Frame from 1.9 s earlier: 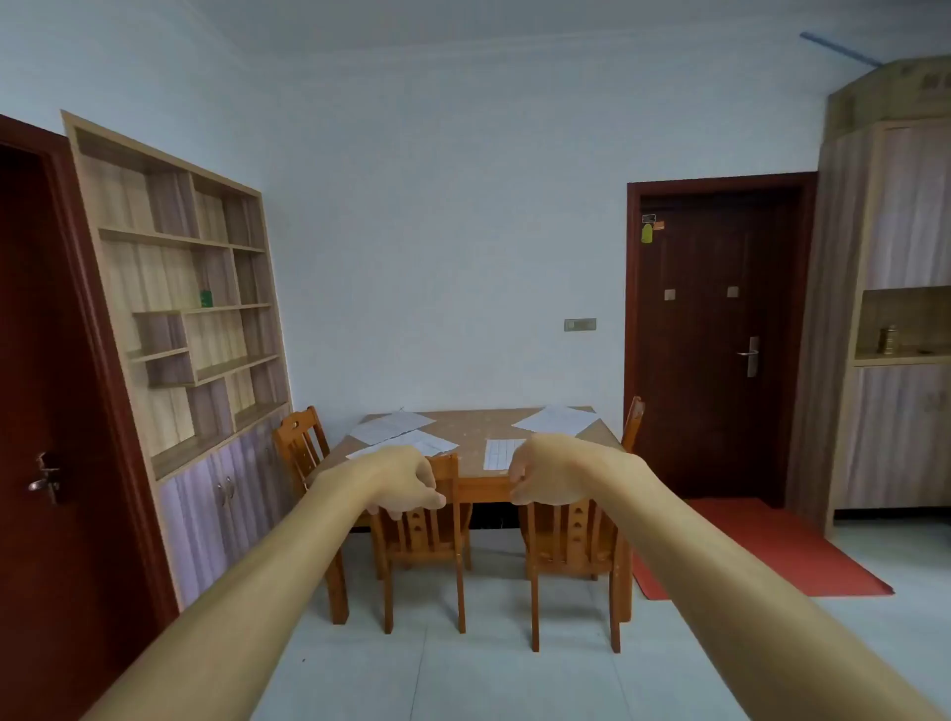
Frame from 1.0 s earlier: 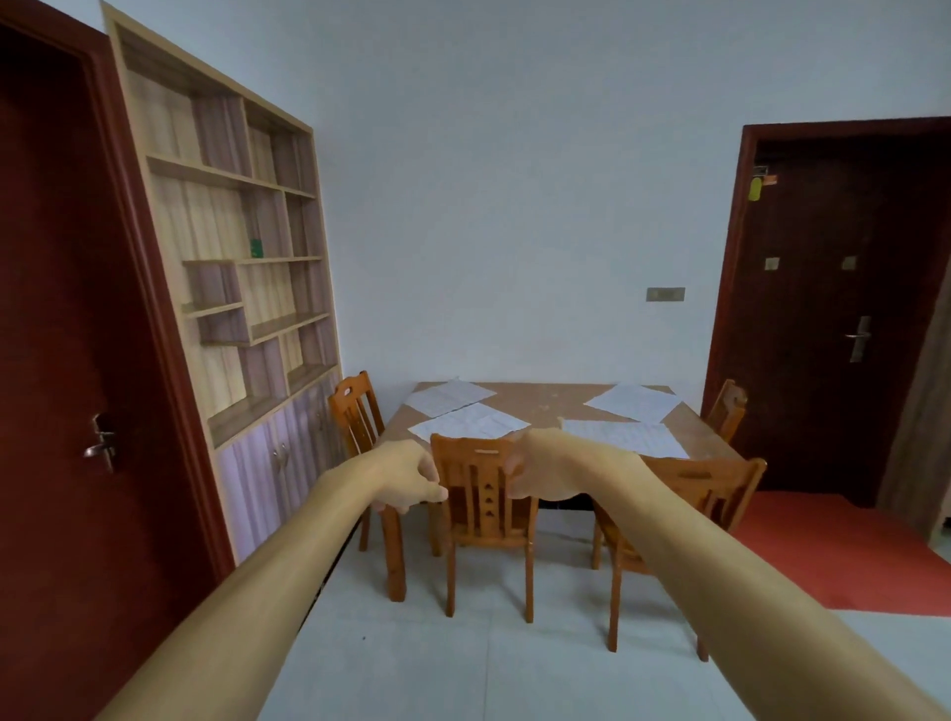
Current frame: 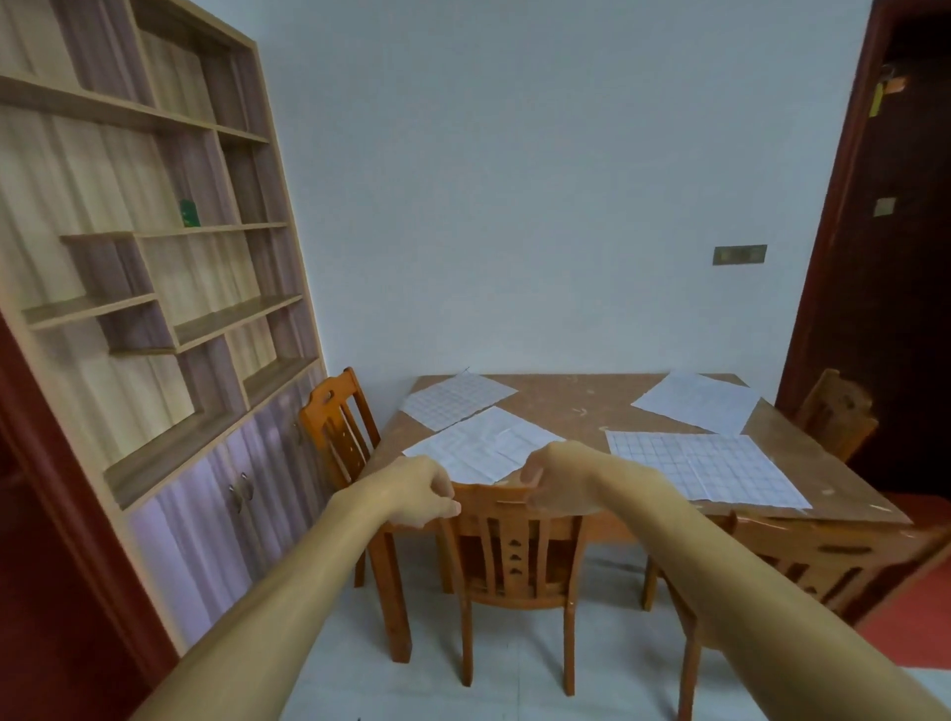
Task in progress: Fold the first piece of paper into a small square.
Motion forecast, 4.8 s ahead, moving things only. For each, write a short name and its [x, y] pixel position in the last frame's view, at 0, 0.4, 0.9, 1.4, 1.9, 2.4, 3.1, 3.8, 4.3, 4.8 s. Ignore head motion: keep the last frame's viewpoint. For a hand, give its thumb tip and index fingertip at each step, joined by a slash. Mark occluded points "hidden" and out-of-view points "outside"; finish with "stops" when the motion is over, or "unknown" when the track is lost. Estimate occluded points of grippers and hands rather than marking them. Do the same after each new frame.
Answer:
white grid-patterned paper: [484, 446] [484, 446] [484, 446] [484, 446] [484, 446] [479, 453] [486, 443] [502, 454] [507, 461] [506, 461]
left hand: [461, 505]/[456, 497] [431, 447]/[429, 446] [427, 429]/[427, 430] [447, 408]/[444, 412] [449, 442]/[452, 443] [439, 473]/[456, 460] [431, 441]/[432, 440] [469, 417]/[468, 419] [469, 433]/[466, 426] [493, 455]/[499, 446]
right hand: [530, 496]/[521, 474] [483, 445]/[481, 434] [465, 426]/[466, 423] [477, 408]/[478, 409] [470, 448]/[469, 447] [463, 488]/[466, 479] [505, 440]/[503, 445] [543, 456]/[550, 453] [551, 447]/[560, 445] [504, 460]/[512, 452]

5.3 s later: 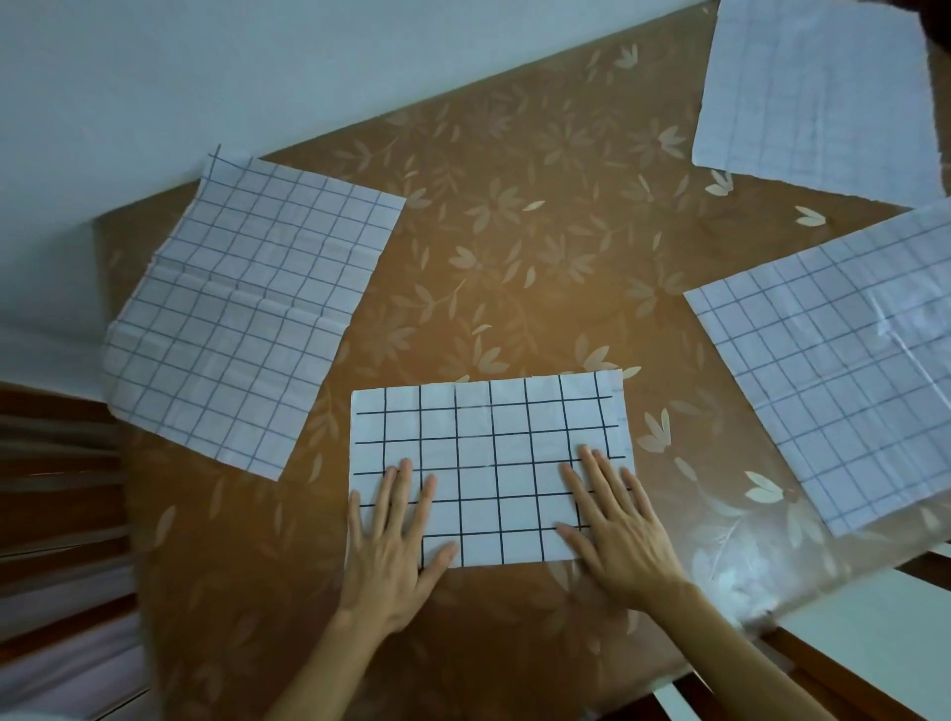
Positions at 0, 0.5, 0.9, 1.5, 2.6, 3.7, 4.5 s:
white grid-patterned paper: [490, 470] [497, 477] [471, 501] [429, 544] [413, 551] [420, 557] [421, 558]
left hand: [450, 539]/[423, 477] [454, 552]/[464, 505] [525, 669]/[514, 571] [390, 698]/[413, 706] [333, 661]/[306, 613] [388, 631]/[362, 572] [389, 652]/[382, 587]
right hand: [561, 520]/[572, 462] [615, 538]/[642, 515] [552, 605]/[570, 617] [564, 687]/[581, 600] [470, 564]/[484, 563] [402, 591]/[405, 529] [495, 602]/[514, 588]

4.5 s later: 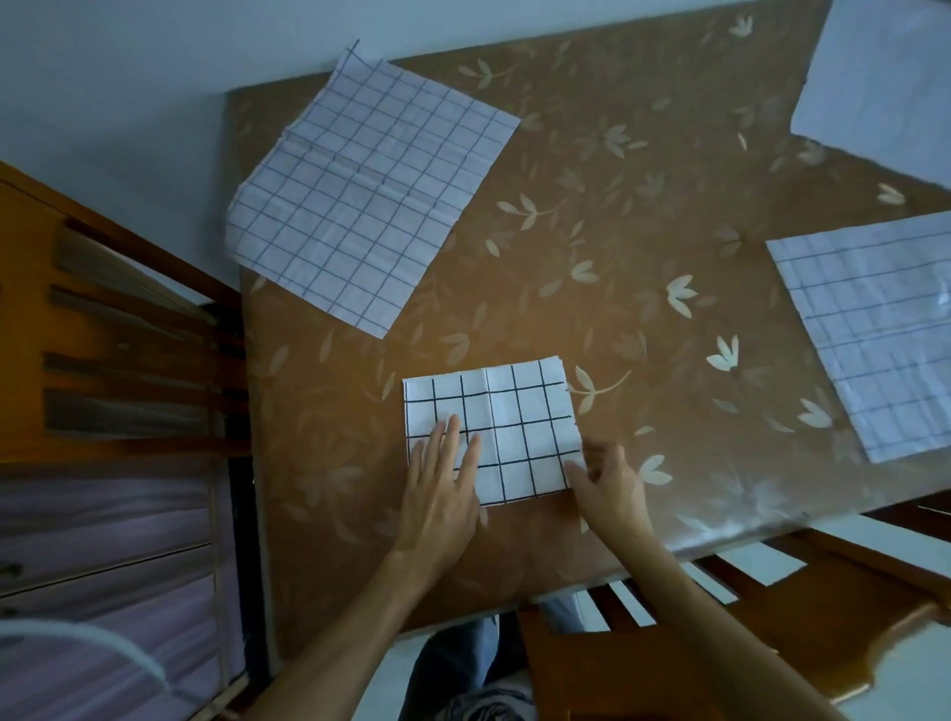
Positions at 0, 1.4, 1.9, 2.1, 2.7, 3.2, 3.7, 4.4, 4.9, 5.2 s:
white grid-patterned paper: [492, 434] [505, 493] [507, 516] [506, 516] [500, 512] [486, 520] [478, 511] [474, 517] [476, 536] [469, 538]
left hand: [470, 492]/[469, 438] [431, 500]/[439, 466] [421, 498]/[436, 502] [417, 514]/[437, 511] [453, 533]/[449, 479] [457, 536]/[454, 479] [441, 505]/[400, 449] [438, 511]/[444, 505] [417, 510]/[433, 517] [412, 514]/[430, 493]
right hand: [571, 461]/[586, 457] [557, 477]/[554, 470] [578, 459]/[554, 453] [594, 458]/[564, 441] [491, 524]/[500, 468] [503, 491]/[488, 457] [506, 488]/[520, 492] [519, 515]/[513, 509] [538, 507]/[516, 517] [523, 502]/[507, 497]

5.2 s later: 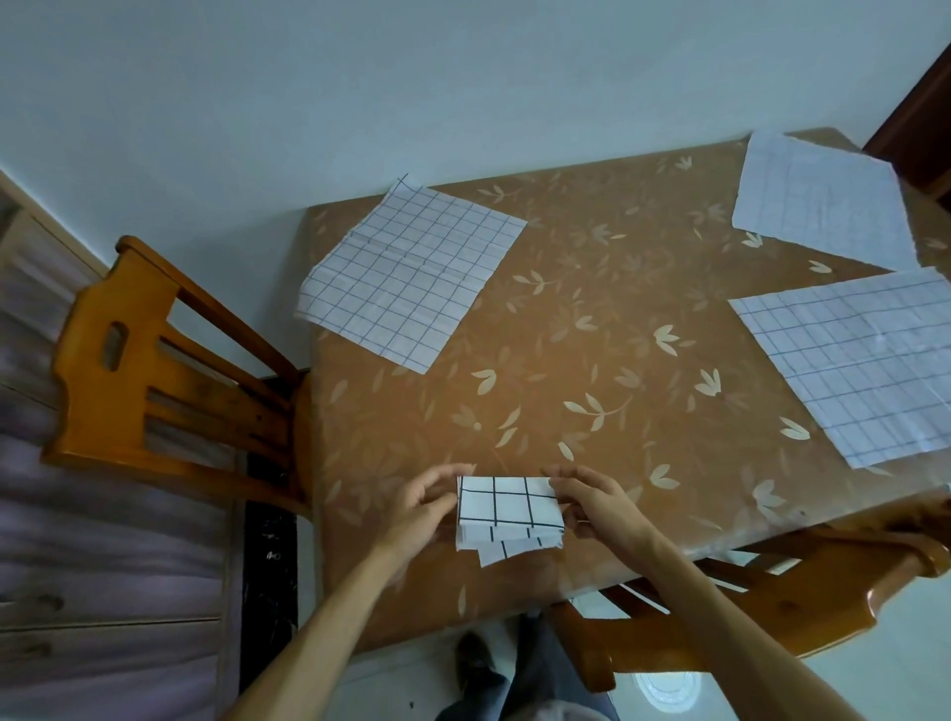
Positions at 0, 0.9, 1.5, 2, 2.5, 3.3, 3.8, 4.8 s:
white grid-patterned paper: [508, 514] [502, 519] [521, 501] [535, 448] [526, 478] [513, 481] [520, 476] [528, 479]
left hand: [459, 495]/[475, 474] [457, 494]/[472, 492] [484, 492]/[492, 475] [506, 465]/[502, 459] [486, 457]/[495, 460] [475, 455]/[486, 458] [492, 468]/[503, 437] [517, 496]/[525, 452]
right hand: [553, 481]/[538, 480] [550, 494]/[528, 474] [556, 470]/[537, 462] [560, 430]/[553, 431] [567, 457]/[546, 459] [546, 475]/[546, 469] [550, 475]/[548, 455] [554, 487]/[561, 464]

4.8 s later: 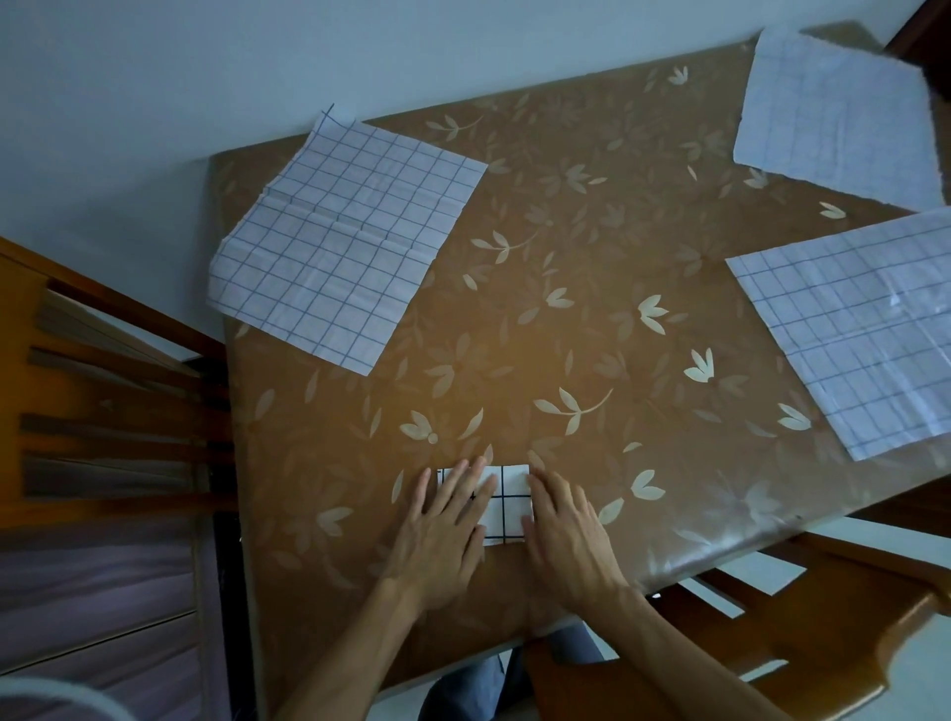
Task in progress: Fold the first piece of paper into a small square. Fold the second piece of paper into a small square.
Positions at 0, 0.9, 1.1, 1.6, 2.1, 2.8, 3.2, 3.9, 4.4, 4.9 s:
white grid-patterned paper: [492, 504] [420, 526] stops
white grid-patterned paper: [345, 239] [345, 239] [345, 239] [345, 239] [356, 228] [404, 290] [486, 341] [604, 442] [598, 478] [576, 448]
left hand: [481, 523]/[488, 471] [409, 557]/[383, 503] [410, 552]/[386, 497] [352, 441]/[357, 428] [350, 347]/[349, 345] [351, 419]/[360, 403] [399, 463]/[400, 453] [493, 556]/[479, 589] [489, 565]/[472, 606] [467, 450]/[464, 477]
right hand: [523, 513]/[530, 478] [452, 548]/[464, 493] [449, 532]/[459, 480] [420, 410]/[421, 389] [369, 350]/[366, 330] [499, 353]/[491, 350] [606, 399]/[616, 400] [786, 509]/[773, 502] [754, 481]/[782, 513] [674, 377]/[708, 393]

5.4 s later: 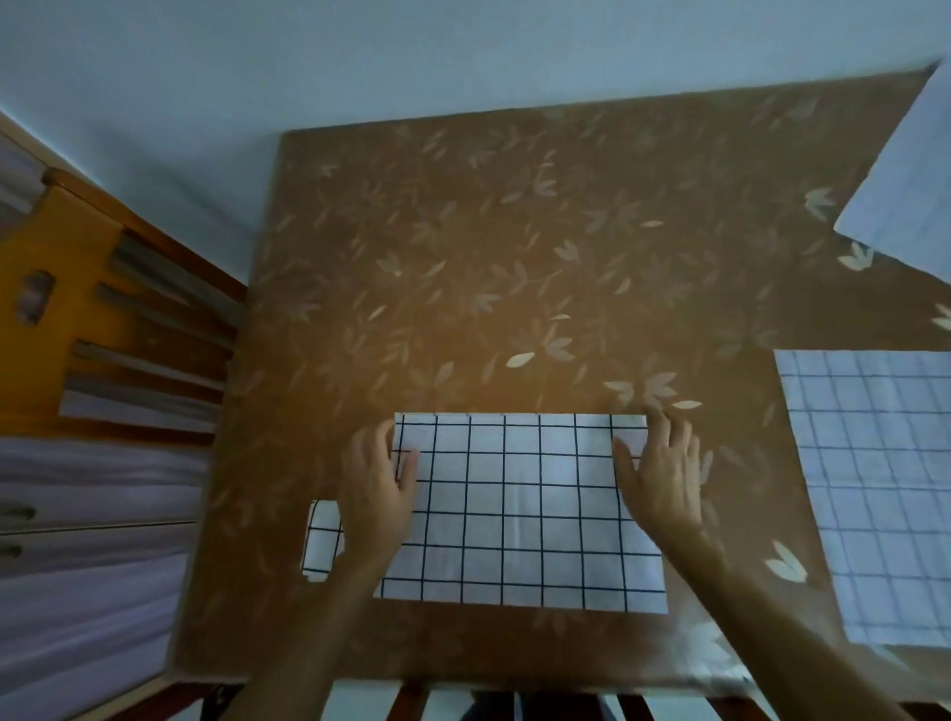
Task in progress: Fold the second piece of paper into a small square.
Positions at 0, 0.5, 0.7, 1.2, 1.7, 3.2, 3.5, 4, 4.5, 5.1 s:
white grid-patterned paper: [522, 508] [524, 514] [526, 515] [531, 535] [530, 552] [576, 692] [575, 649] [570, 634] [571, 622] [584, 627]
left hand: [412, 452]/[393, 430] [500, 564]/[476, 508] [491, 568]/[467, 508] [500, 565]/[487, 512] [582, 635]/[579, 599] [479, 633]/[485, 636] [472, 620]/[469, 600] [537, 611]/[534, 554] [550, 632]/[535, 558] [549, 624]/[550, 557]
right hand: [622, 446]/[648, 418] [533, 567]/[542, 511] [586, 556]/[594, 502] [641, 574]/[665, 580] [635, 600]/[662, 606] [640, 646]/[643, 614] [641, 597]/[656, 564] [611, 599]/[604, 542] [599, 609]/[616, 541] [659, 612]/[689, 613]

